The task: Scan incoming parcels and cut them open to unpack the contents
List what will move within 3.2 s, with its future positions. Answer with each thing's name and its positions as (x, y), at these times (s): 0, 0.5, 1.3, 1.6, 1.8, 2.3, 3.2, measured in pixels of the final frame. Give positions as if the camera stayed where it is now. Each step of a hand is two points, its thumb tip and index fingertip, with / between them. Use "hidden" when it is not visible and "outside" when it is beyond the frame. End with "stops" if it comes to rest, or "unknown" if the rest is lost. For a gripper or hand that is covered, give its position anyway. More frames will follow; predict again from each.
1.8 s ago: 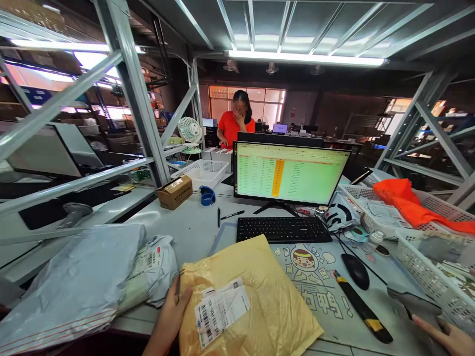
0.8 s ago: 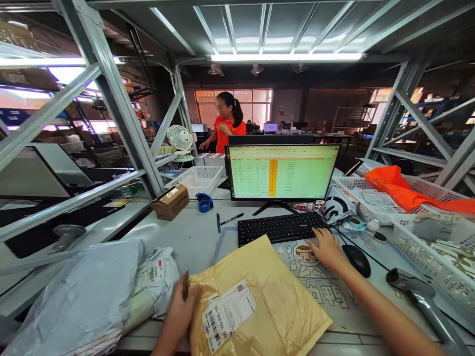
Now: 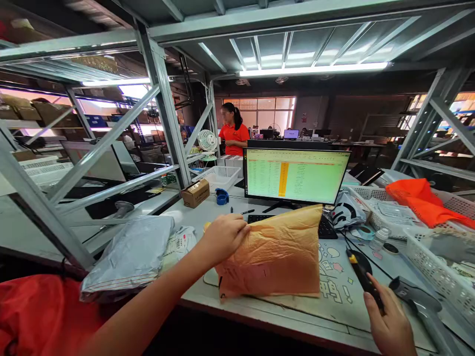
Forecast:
yellow padded envelope: (271, 257) (272, 272) (279, 273) (269, 273) (271, 279) (281, 277) (280, 283)
black and yellow utility knife: (365, 280) (335, 257) (355, 236) (322, 269) (315, 265) (362, 241) (389, 300)
left hand: (249, 226)/(243, 236) (278, 233)/(272, 239) (282, 237)/(269, 241) (264, 235)/(256, 242) (272, 247)/(263, 253) (275, 253)/(268, 261) (310, 242)/(294, 251)
right hand: (368, 296)/(366, 277) (328, 265)/(332, 243) (339, 240)/(341, 235) (318, 277)/(314, 251) (314, 272)/(309, 246) (368, 253)/(365, 232) (308, 255)/(310, 262)

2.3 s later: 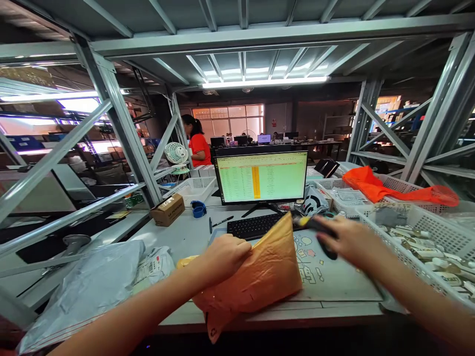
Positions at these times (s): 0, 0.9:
black and yellow utility knife: (318, 226) (335, 269)
left hand: (247, 253)/(241, 262) (275, 236)/(264, 247)
right hand: (323, 235)/(320, 218) (275, 248)/(277, 253)

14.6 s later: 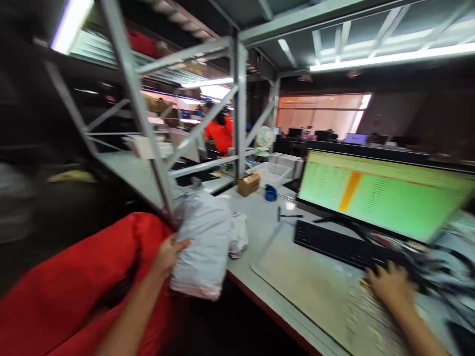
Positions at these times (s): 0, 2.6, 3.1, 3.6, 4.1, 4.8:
large pale grey poly mailer: (202, 242) (275, 269) (278, 275) (281, 283) (316, 320) (332, 313)
left hand: (195, 236)/(190, 236) (257, 251)/(257, 248) unknown

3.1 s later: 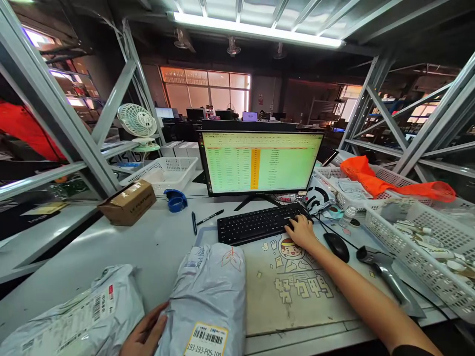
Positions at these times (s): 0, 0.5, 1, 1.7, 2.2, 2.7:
black and yellow utility knife: (345, 275) (345, 277) (352, 309) outside (370, 274) (365, 279)
large pale grey poly mailer: (205, 331) outside outside (273, 336) (280, 353) outside
right hand: (291, 231)/(294, 221) (347, 287)/(346, 264) (346, 316)/(339, 289) outside (369, 283)/(362, 266) (314, 339)/(307, 308)

